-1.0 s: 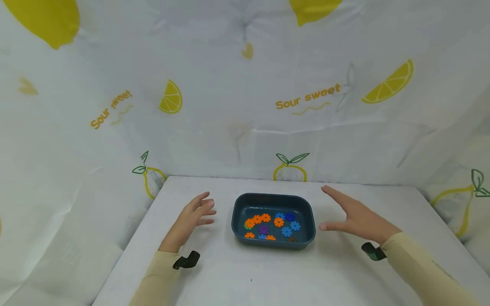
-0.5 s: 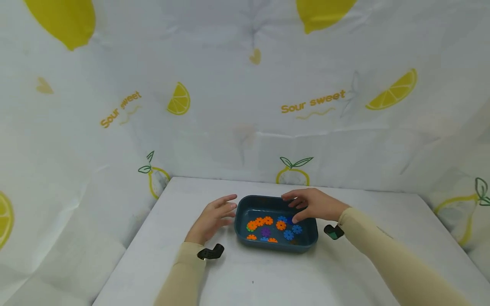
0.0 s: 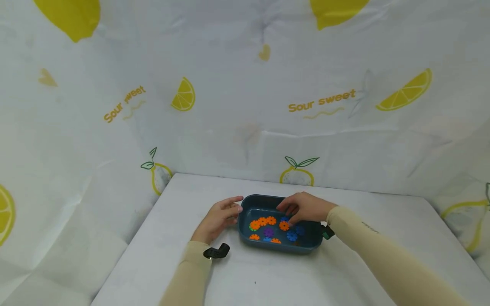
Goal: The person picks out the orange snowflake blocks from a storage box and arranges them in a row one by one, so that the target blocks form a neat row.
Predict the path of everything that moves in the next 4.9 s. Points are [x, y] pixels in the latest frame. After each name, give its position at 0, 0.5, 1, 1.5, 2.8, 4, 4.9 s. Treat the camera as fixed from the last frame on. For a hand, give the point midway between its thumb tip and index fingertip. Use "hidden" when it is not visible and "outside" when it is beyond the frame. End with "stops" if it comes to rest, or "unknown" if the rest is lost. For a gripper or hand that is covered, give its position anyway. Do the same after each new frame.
orange snowflake block: [284, 225] [284, 225] [283, 226] [283, 225] [336, 219] [342, 234] [343, 234]
right hand: [287, 218] [285, 223] [286, 226] [287, 228] [341, 222] [346, 239] [346, 239]

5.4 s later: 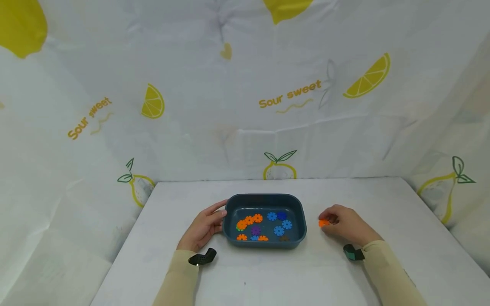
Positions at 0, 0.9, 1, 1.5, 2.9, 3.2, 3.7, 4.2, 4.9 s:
orange snowflake block: [257, 218] [257, 218] [257, 218] [257, 218] [268, 208] [283, 204] [307, 203] [331, 215] [335, 221]
right hand: [328, 226] [274, 203] [266, 207] [261, 216] [271, 211] [286, 206] [311, 205] [335, 218] [339, 224]

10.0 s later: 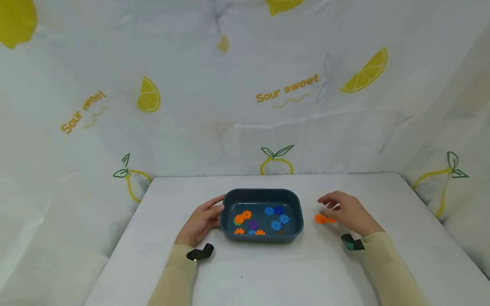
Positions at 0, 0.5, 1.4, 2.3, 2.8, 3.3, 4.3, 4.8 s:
orange snowflake block: [239, 218] [239, 218] [237, 219] [242, 206] [275, 196] [324, 201] [340, 210] [339, 210]
right hand: [324, 209] [259, 203] [241, 223] [246, 208] [280, 197] [327, 203] [344, 211] [344, 212]

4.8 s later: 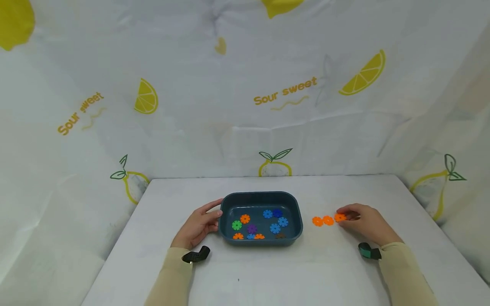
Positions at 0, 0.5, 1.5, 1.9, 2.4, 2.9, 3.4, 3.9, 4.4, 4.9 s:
right hand: [344, 221] [345, 221] [340, 218] [348, 217] [344, 220] [325, 203] [270, 212] [262, 234] stops

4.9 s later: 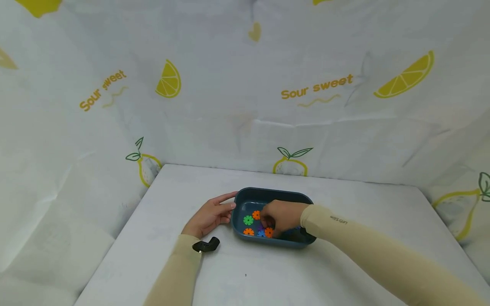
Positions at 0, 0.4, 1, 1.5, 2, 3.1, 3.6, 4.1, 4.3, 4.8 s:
orange snowflake block: [269, 232] [268, 227] [292, 206] [330, 205] [366, 217] [368, 226] stops
right hand: [274, 235] [273, 231] [298, 210] [336, 208] [370, 221] [373, 230] [373, 231] [374, 227] [370, 219] [326, 195]

